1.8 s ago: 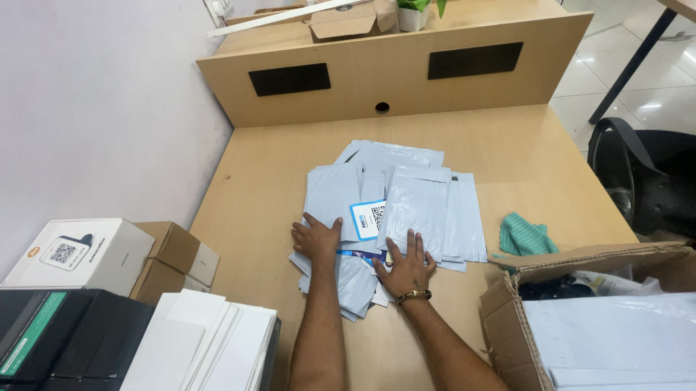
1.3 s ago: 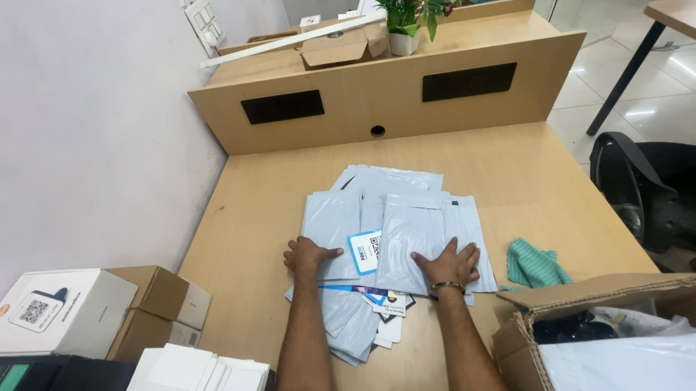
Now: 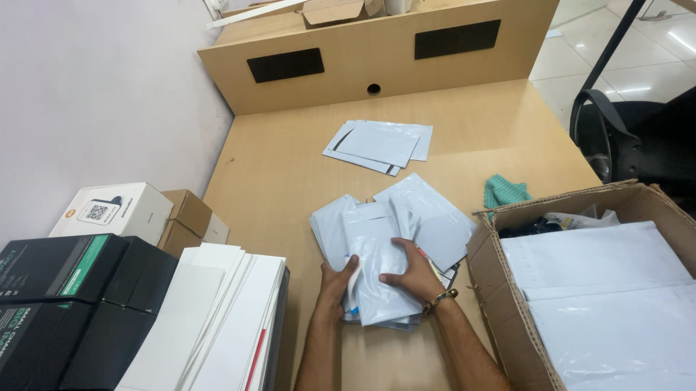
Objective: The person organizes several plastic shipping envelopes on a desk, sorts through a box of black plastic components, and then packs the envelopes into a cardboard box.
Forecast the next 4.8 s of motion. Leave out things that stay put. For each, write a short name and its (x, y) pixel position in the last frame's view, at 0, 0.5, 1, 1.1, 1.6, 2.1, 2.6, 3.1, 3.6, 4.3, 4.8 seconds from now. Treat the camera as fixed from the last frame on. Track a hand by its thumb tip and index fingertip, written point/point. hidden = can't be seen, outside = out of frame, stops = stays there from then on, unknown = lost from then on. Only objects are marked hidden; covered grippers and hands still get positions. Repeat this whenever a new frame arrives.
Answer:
large stack of gray plastic envelopes: (375, 258) (365, 268) (356, 271) (355, 275) (360, 271) (357, 264) (364, 267) (363, 270) (355, 267) (597, 265) (662, 378)
left hand: (358, 259)/(335, 257) (352, 282)/(339, 259) (348, 288)/(326, 267) (351, 289)/(329, 271) (350, 280)/(333, 269) (347, 275)/(322, 270) (355, 278)/(316, 271) (351, 273)/(323, 261) (343, 282)/(319, 256) (535, 225)/(527, 204) (602, 366)/(622, 298)
right hand: (381, 282)/(396, 240) (383, 271)/(402, 234) (368, 279)/(390, 245) (369, 279)/(390, 254) (417, 226)/(439, 204) (400, 249)/(412, 241) (404, 256)/(424, 245) (385, 256)/(414, 253) (375, 265)/(400, 226) (652, 293)/outside outside

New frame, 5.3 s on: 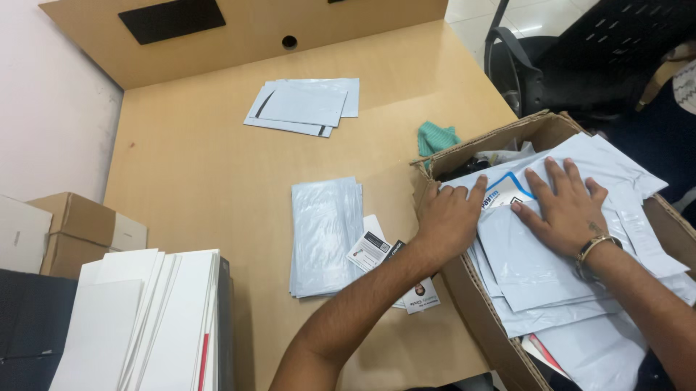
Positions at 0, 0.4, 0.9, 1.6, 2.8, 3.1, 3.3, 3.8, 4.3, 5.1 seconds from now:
large stack of gray plastic envelopes: (560, 239) (550, 227) (548, 230) (568, 264) (544, 262) stops
narrow stack of gray plastic envelopes: (326, 237) (326, 237) (326, 237) (326, 237) (331, 239) (329, 241) (329, 243) (307, 248) (311, 255) (312, 249)
bunch of printed cards and white paper: (386, 263) (386, 263) (386, 263) (386, 263) (388, 271) (384, 265) (386, 265) (386, 255) (361, 243) (381, 256)
left hand: (472, 211)/(475, 172) (471, 233)/(472, 196) (569, 379)/(582, 363) (541, 321)/(528, 274) (342, 261)/(292, 226) (340, 263)/(288, 238) (336, 259)/(296, 246) (300, 258)/(276, 251) (300, 267)/(274, 260) (303, 263)/(276, 255)
right hand: (518, 205)/(529, 171) (490, 221)/(482, 186) (510, 203)/(525, 167) (527, 223)/(530, 185) (387, 316)/(409, 260) (388, 312)/(407, 248) (387, 300)/(405, 253) (392, 250)/(404, 242) (362, 268)/(355, 215) (380, 252)/(397, 239)

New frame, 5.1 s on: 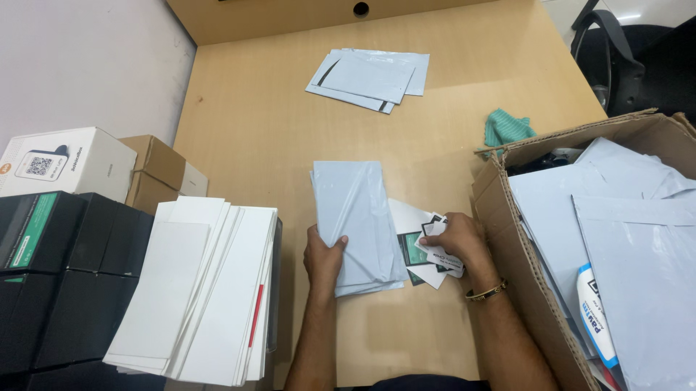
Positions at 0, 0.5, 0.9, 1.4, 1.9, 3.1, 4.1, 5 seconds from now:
narrow stack of gray plastic envelopes: (357, 227) (335, 224) (326, 232) stops
bunch of printed cards and white paper: (427, 245) (422, 220) (394, 239) (401, 250) (394, 249) (457, 226) (464, 237) (661, 301)
black and green cards: (414, 277) (414, 277) hidden hidden hidden (397, 251) (396, 238) hidden
left hand: (345, 238)/(320, 226) (333, 238)/(310, 216) (387, 275)/(384, 257) (385, 279)/(381, 256) (387, 278)/(381, 256) (408, 295)/(383, 227) (396, 242)/(385, 218) (626, 298)/(593, 233)
right hand: (423, 243)/(442, 233) (428, 213)/(440, 210) (393, 265)/(420, 233) (394, 255)/(415, 243) (390, 259)/(414, 240) (448, 231)/(467, 214) (451, 242)/(470, 227) outside

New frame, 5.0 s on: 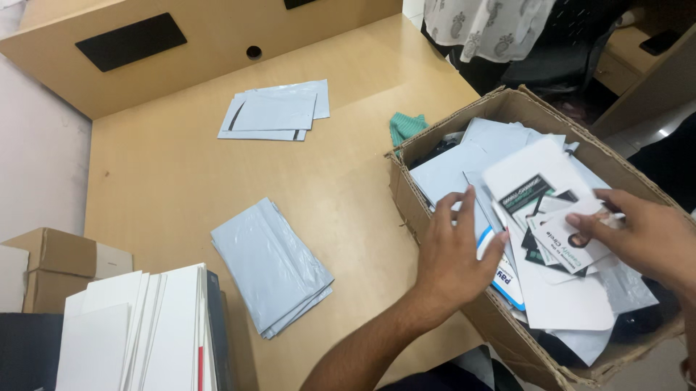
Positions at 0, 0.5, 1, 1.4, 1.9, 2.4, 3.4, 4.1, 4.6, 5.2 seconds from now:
narrow stack of gray plastic envelopes: (272, 266) (272, 266) (272, 266) (268, 255) (284, 256) (311, 237) (273, 182) (276, 187) (297, 185) (305, 164)
small stack of envelopes with black strips: (274, 111) (274, 111) (274, 111) (274, 111) (274, 111) (274, 111) (270, 92) (290, 125) (244, 175) (243, 122)
bunch of printed cards and white paper: (549, 228) (543, 236) (534, 197) stops
left hand: (503, 236)/(466, 190) (489, 274)/(480, 250) (400, 251)/(391, 229) (275, 269)/(234, 271) (283, 266)/(237, 269) (301, 240)/(272, 239) (267, 184)/(255, 186) (268, 187)/(254, 190) (289, 179)/(267, 186) (277, 164)/(239, 155)
right hand: (576, 221)/(600, 207) (495, 271)/(485, 221) (429, 245)/(428, 201) (299, 252)/(317, 218) (288, 253)/(304, 243) (312, 227)/(314, 217) (272, 126)/(275, 105) (286, 115)/(305, 105) (274, 166)/(302, 158) (303, 167)/(312, 149)

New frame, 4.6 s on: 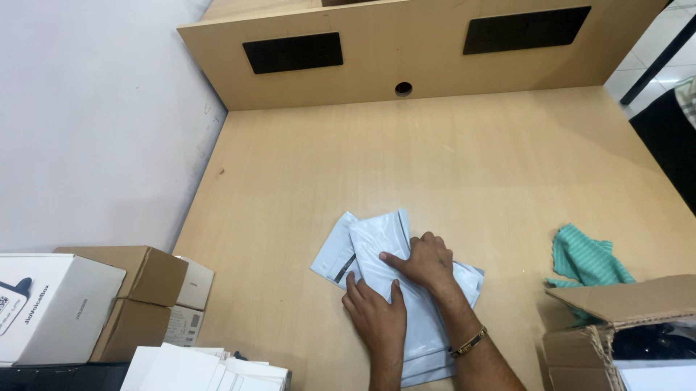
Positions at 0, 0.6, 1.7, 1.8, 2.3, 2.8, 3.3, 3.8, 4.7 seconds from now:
narrow stack of gray plastic envelopes: (400, 293) (437, 308) outside outside outside outside outside stops
small stack of envelopes with black strips: (343, 255) (386, 245) outside outside hidden hidden hidden hidden hidden
large worn cardboard box: (629, 339) (629, 339) (629, 339) (629, 339) (629, 339) (629, 339) outside outside outside
left hand: (395, 285)/(364, 282) (406, 309)/(356, 261) outside outside outside outside outside outside outside
right hand: (382, 256)/(415, 251) (435, 317)/(452, 286) outside outside outside outside outside outside outside

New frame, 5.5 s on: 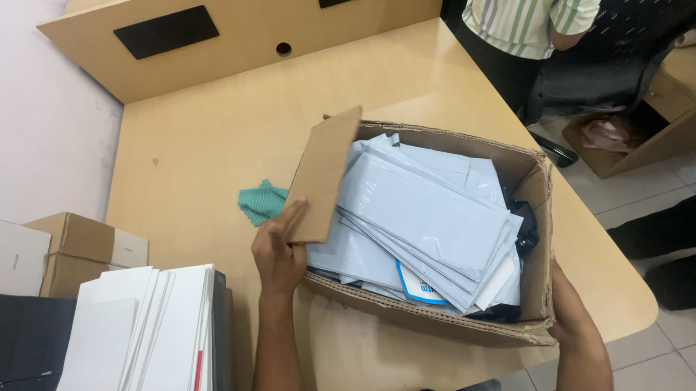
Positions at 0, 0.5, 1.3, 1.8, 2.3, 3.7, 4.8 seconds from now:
narrow stack of gray plastic envelopes: (424, 223) (424, 223) (423, 216) (412, 214) (384, 205) stops
large worn cardboard box: (419, 228) (426, 226) (423, 221) (409, 220) (401, 215) (403, 213) (444, 184)
left hand: (292, 231)/(268, 209) (338, 267)/(345, 223) (521, 282)/(514, 258) (495, 278)/(484, 255) (468, 257)/(458, 239) (291, 194)/(272, 174) (280, 196)/(275, 187)
right hand: (549, 251)/(525, 248) (544, 257)/(538, 244) (554, 232)/(567, 195) (516, 215)/(516, 201) (479, 190)/(503, 179) (505, 215)/(530, 185) (571, 155)/(596, 149)

